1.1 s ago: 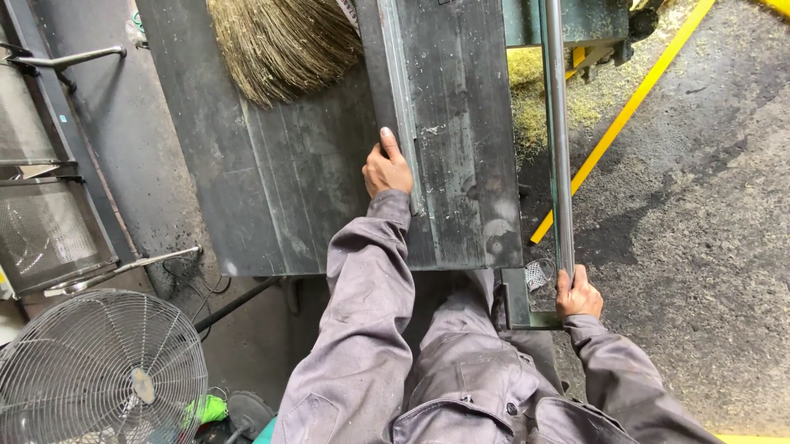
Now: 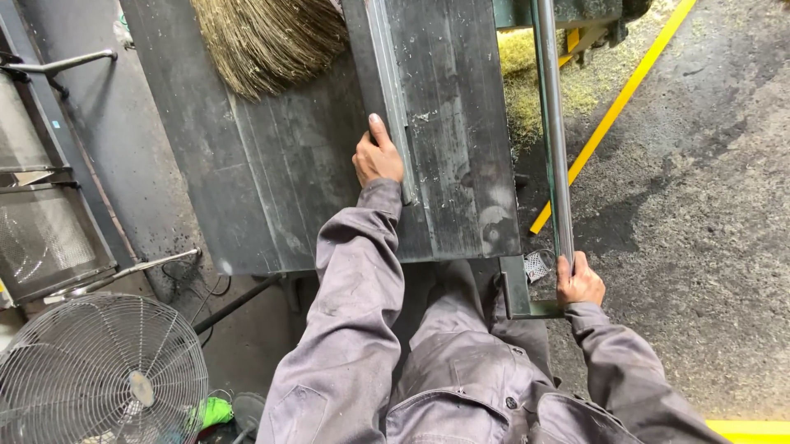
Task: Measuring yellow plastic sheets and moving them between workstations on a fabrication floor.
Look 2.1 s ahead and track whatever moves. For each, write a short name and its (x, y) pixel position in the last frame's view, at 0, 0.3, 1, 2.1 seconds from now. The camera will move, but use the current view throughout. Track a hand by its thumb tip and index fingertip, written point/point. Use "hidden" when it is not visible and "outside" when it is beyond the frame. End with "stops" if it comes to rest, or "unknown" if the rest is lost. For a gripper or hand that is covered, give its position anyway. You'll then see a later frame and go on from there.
left hand: (373, 115)/(381, 135) (373, 114)/(384, 137) (374, 114)/(384, 137) (379, 115)/(384, 118)
right hand: (561, 258)/(569, 263) (563, 257)/(569, 263) (564, 256)/(571, 263) (483, 11)/outside

